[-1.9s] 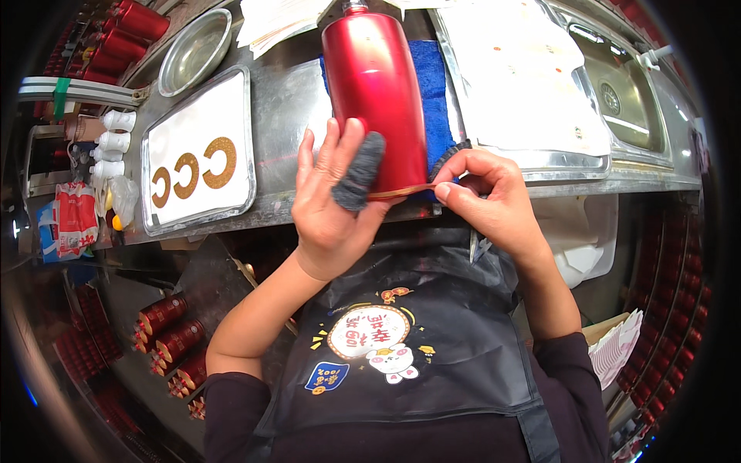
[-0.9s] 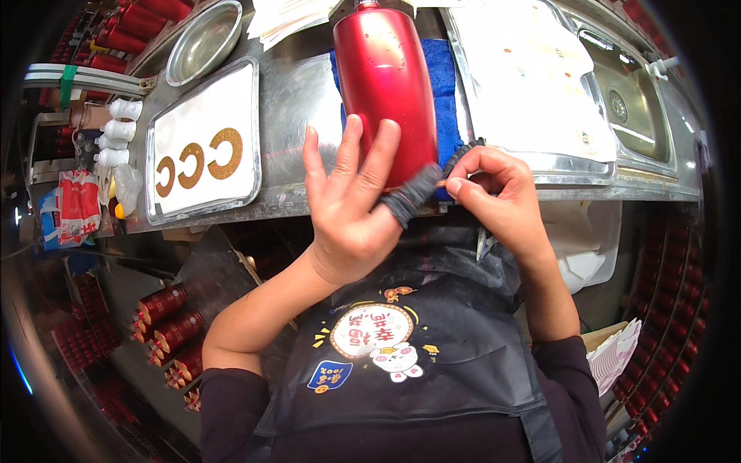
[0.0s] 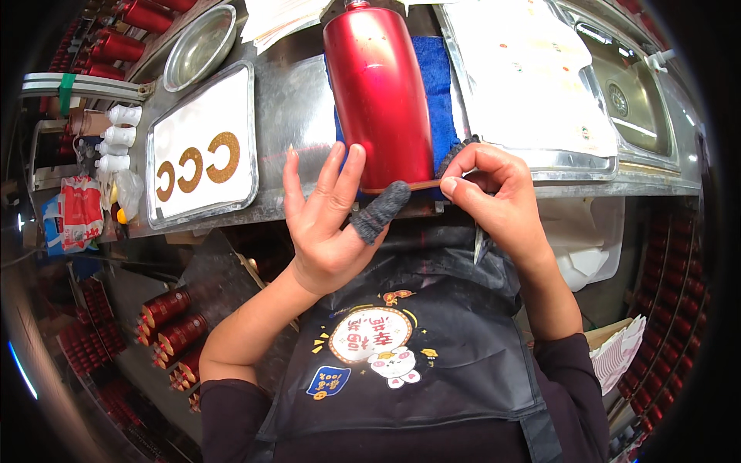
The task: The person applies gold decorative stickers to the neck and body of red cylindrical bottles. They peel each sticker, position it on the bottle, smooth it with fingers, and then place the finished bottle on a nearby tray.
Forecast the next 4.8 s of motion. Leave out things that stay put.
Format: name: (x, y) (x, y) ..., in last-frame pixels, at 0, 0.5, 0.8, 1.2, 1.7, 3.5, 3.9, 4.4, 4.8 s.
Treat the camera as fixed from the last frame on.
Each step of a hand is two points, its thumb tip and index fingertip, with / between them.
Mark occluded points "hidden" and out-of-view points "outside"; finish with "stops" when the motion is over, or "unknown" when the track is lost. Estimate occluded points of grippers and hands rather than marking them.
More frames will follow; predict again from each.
thin gold strip sticker: (411, 186) (404, 189) (405, 191) (410, 187) (400, 188) (411, 189) (409, 190) (405, 189) (396, 191)
small blue squeegee card: (479, 244) (479, 250) (483, 260) (482, 245) (470, 240) hidden (413, 248) (413, 249) (421, 245)
left hand: (378, 207)/(386, 183) (382, 206)/(361, 159) (371, 220)/(361, 190) (373, 210)/(379, 185) (398, 192)/(371, 137) (382, 219)/(372, 192) (378, 219)/(368, 188) stops
right hand: (445, 185)/(450, 190) (442, 192)/(447, 195) (449, 192)/(455, 197) (449, 185)/(455, 190) (435, 180)/(440, 185) (389, 186)/(421, 138) (401, 182)/(416, 140) (392, 188)/(416, 141) (412, 176)/(420, 139)

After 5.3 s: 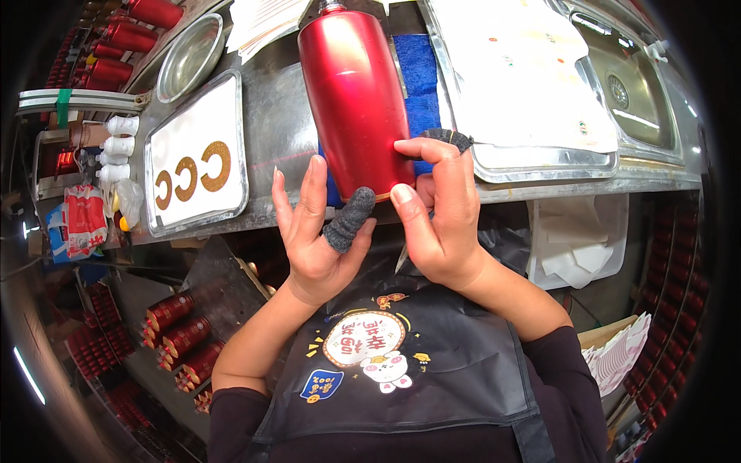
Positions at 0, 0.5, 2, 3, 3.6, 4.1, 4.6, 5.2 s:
gold-lettered transparent label decal: hidden hidden (570, 113) (570, 113) (575, 119) (531, 45) (323, 81) (362, 106)
small blue squeegee card: (403, 256) (399, 256) hidden (628, 142) (614, 171) (614, 117) (477, 199) (477, 236)
left hand: (361, 223)/(362, 193) (360, 222)/(370, 194) (375, 189)/(367, 137) (383, 200)/(382, 155) (392, 195)/(381, 143) (398, 199)/(357, 125) (253, 92)/(315, 94) (314, 175)/(301, 156)
right hand: (401, 187)/(403, 144) (402, 187)/(399, 144) (416, 237)/(409, 205) (607, 88)/(605, 95) (615, 126)/(619, 131) (579, 30)/(579, 39) (458, 57)/(443, 75) (436, 151)/(444, 148)

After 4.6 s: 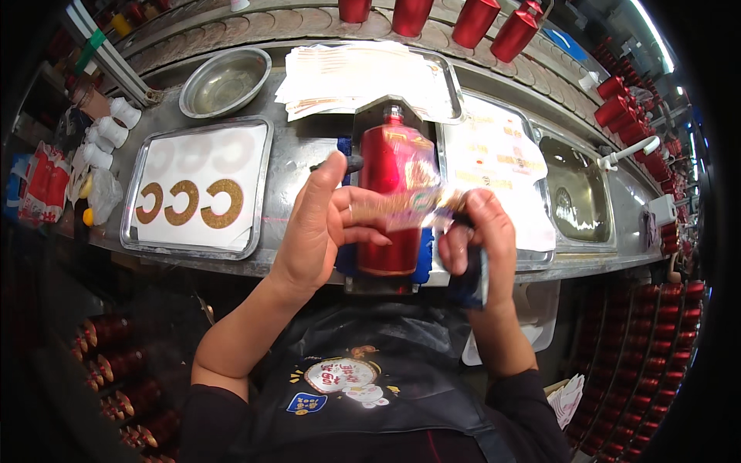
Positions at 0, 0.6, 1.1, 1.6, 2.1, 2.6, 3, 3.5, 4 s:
gold-lettered transparent label decal: (403, 185) (401, 203) (398, 203) (397, 199) (397, 202) (395, 204) (396, 204) (396, 203) (386, 205)
small blue squeegee card: (469, 279) (455, 305) (447, 287) hidden hidden hidden hidden (458, 272) (452, 269)
left hand: (332, 164)/(357, 178) (345, 244)/(332, 225) (346, 232)/(335, 190) (386, 250)/(385, 187) (367, 241)/(344, 174) (389, 250)/(392, 186) (385, 242)/(385, 177) (377, 240)/(348, 164) (380, 243)/(349, 173)
right hand: (476, 190)/(463, 199) (436, 245)/(440, 243) (442, 227)/(455, 193) (396, 219)/(401, 155) (402, 247)/(409, 184) (412, 252)/(417, 187) (401, 243)/(407, 174) (414, 234)/(429, 162) (415, 252)/(434, 161)

